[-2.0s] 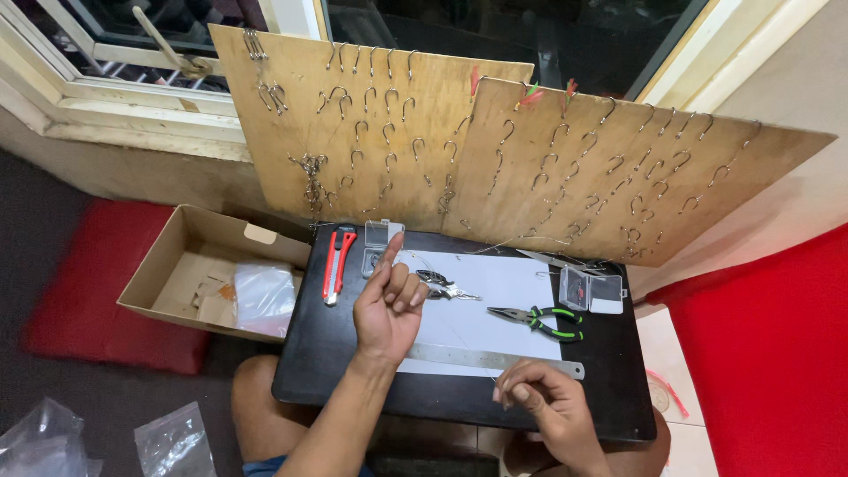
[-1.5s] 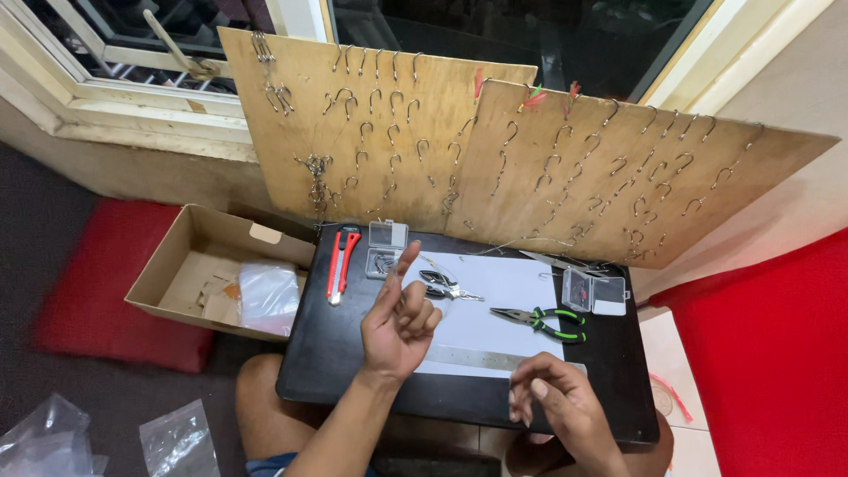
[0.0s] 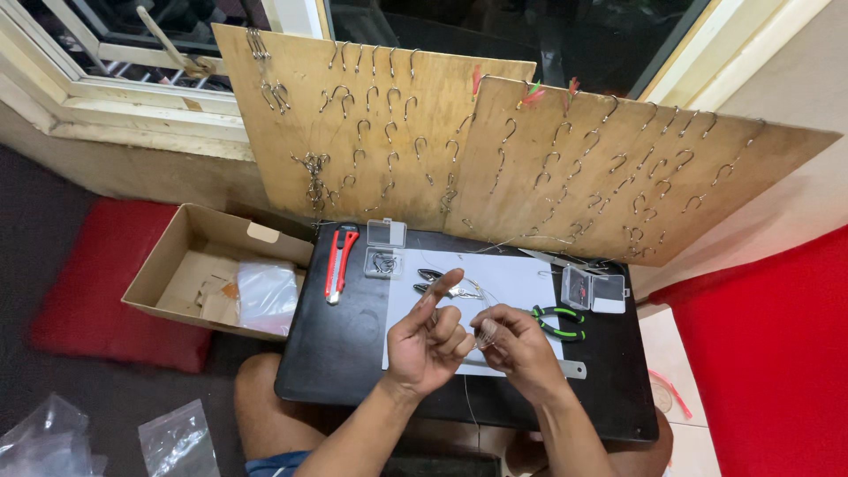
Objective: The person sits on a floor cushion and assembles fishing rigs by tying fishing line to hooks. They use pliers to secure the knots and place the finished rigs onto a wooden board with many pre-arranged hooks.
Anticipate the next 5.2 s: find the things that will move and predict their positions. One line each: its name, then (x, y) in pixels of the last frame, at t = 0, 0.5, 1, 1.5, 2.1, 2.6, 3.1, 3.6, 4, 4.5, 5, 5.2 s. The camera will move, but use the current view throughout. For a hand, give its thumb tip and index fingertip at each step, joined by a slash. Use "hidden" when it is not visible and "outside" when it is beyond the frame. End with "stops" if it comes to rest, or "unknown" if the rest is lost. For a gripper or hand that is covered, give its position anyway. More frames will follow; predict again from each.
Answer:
clear fishing line rig with hooks: (481, 337) (489, 340) (483, 348) (469, 345) (469, 313) (472, 320) (476, 313) (482, 312) (485, 320) (480, 313) (472, 323) (476, 330)
left hand: (433, 301)/(461, 274) (437, 304)/(466, 280) (445, 330)/(482, 315) (433, 325)/(457, 345) (437, 319)/(456, 335) (443, 323)/(455, 338) (457, 323)/(472, 336) (465, 319)/(473, 334) (469, 322)/(477, 338) (463, 309)/(463, 328) (461, 316)/(447, 342) (457, 317)/(443, 343)
right hand: (485, 323)/(474, 327) (494, 325)/(494, 332) (526, 308)/(522, 318) (516, 316)/(516, 313) (502, 323)/(482, 329) (508, 330)/(487, 344) (511, 312)/(503, 330) (509, 305)/(519, 329) (503, 313)/(520, 336) (502, 311)/(508, 331) (507, 331)/(483, 330) (509, 332)/(488, 310)

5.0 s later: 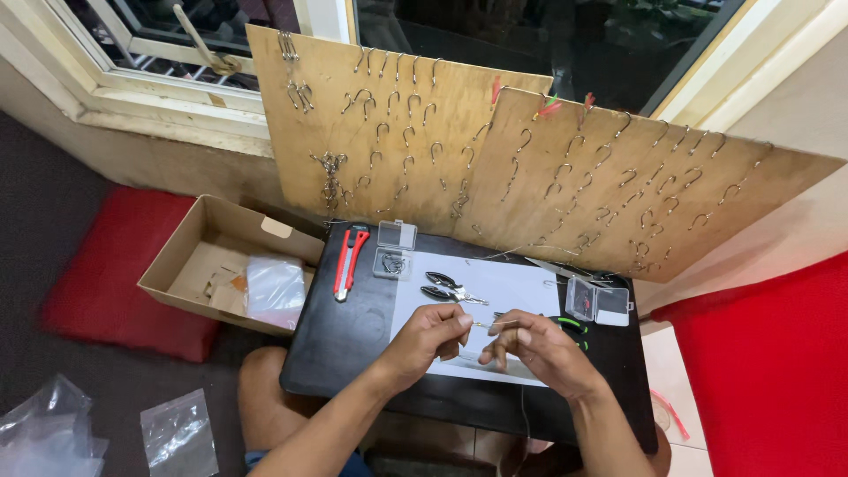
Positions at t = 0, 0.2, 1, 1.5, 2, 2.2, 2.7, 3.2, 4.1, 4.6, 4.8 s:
clear fishing line rig with hooks: (482, 326) (486, 332) (481, 337) (481, 334) (483, 337) (482, 336) (485, 336) (481, 343) (474, 350) (483, 338) (483, 339)
left hand: (471, 318)/(457, 343) (468, 318)/(453, 343) (472, 327)/(478, 352) (481, 321)/(469, 339) (477, 333)/(470, 333) (473, 336)/(470, 325) (477, 335)/(480, 331) (471, 349)/(478, 349) (476, 337)/(459, 358) (477, 339)/(482, 331) (472, 333)/(483, 330)
right hand: (516, 334)/(492, 333) (519, 336)/(497, 314) (491, 337)/(489, 343) (487, 337)/(488, 343) (487, 343)/(482, 340) (487, 342)/(486, 345) (489, 342)/(492, 343) (491, 344)/(491, 349) (477, 354)/(481, 360) (490, 344)/(496, 352) (489, 344)/(493, 350)

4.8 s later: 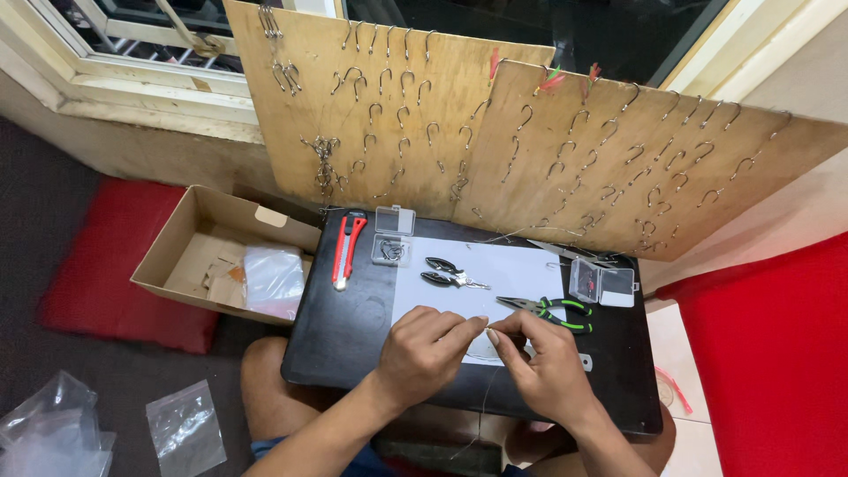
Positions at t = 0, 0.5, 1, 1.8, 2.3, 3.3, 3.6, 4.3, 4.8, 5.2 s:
clear fishing line rig with hooks: (485, 330) (477, 340) (479, 346) (473, 334) (480, 332) (476, 347) (473, 346) (479, 330) (477, 343) (479, 345)
left hand: (474, 324)/(485, 321) (469, 358)/(474, 354) (479, 353)/(471, 347) (461, 311)/(446, 319) (473, 329)/(474, 329) (476, 353)/(469, 351) (474, 333)/(463, 356) (473, 327)/(475, 324) (467, 351)/(476, 352) (476, 350)/(473, 346)
right hand: (492, 335)/(496, 341) (489, 341)/(487, 346) (485, 348)/(484, 352) (492, 336)/(492, 343) (486, 337)/(486, 338) (478, 348)/(480, 355) (481, 348)/(481, 357) (487, 334)/(489, 340) (485, 340)/(482, 349) (484, 340)/(488, 349)

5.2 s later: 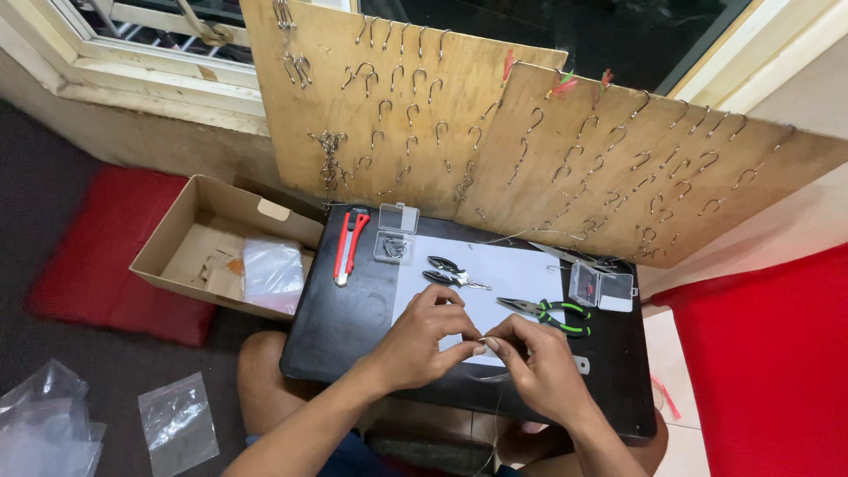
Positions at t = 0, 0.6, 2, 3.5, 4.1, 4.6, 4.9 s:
left hand: (482, 349)/(478, 345) (480, 323)/(469, 336) (485, 349)/(476, 363) (476, 357)/(476, 353) (473, 330)/(468, 354) (475, 329)/(476, 322) (473, 337)/(470, 350)

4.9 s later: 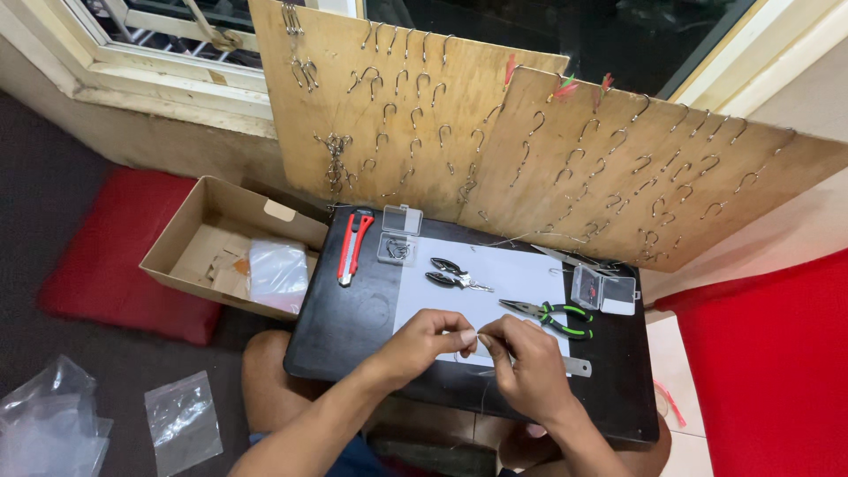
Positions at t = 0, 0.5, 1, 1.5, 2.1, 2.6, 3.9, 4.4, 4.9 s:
clear fishing line rig with hooks: (478, 338) (480, 341) (476, 343) (479, 329) (481, 338) (480, 333) (488, 332) (483, 326) (482, 310)
left hand: (475, 336)/(471, 350) (482, 354)/(477, 348) (475, 330)/(465, 357) (475, 328)/(474, 319) (474, 338)/(484, 345) (471, 324)/(462, 334) (479, 332)/(481, 328) (479, 323)/(476, 326) (468, 307)/(464, 312)
right hand: (485, 338)/(485, 346) (487, 339)/(486, 345) (483, 341)/(481, 349) (487, 331)/(489, 342) (490, 332)/(488, 340) (490, 331)/(494, 344) (493, 332)/(496, 345) (493, 328)/(491, 332) (499, 312)/(493, 316)

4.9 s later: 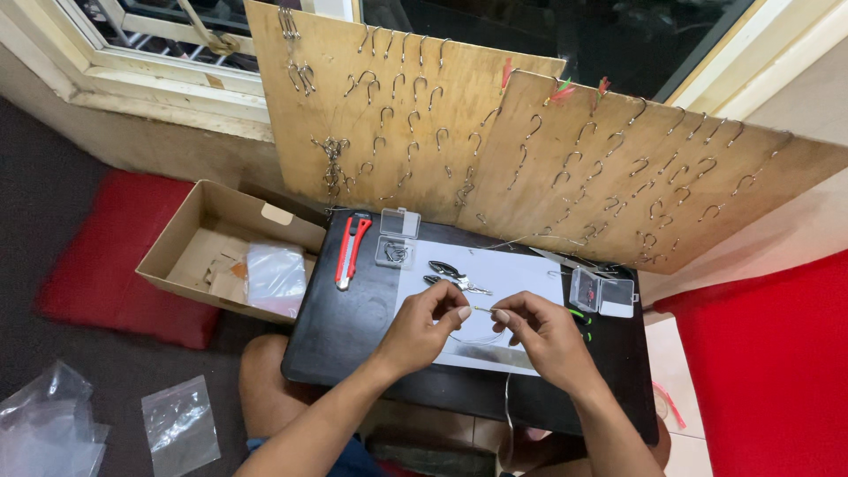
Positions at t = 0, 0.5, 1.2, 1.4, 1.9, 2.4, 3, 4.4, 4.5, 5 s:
clear fishing line rig with hooks: (481, 311) (473, 297) (419, 280) (422, 278) (482, 294) (488, 300) (487, 323) (491, 327) stops
left hand: (467, 309)/(463, 314) (465, 298)/(464, 300) (399, 265)/(399, 270) (394, 259)/(394, 264) (468, 282)/(467, 287) (469, 299)/(471, 282) (475, 308)/(482, 296) (480, 321)/(455, 345) stops
right hand: (498, 313)/(492, 318) (497, 303)/(501, 317) (568, 299)/(567, 313) (605, 288)/(599, 302) (509, 298)/(483, 300) (511, 294)/(508, 313) (496, 299)/(512, 321) (504, 325)/(525, 349) stops

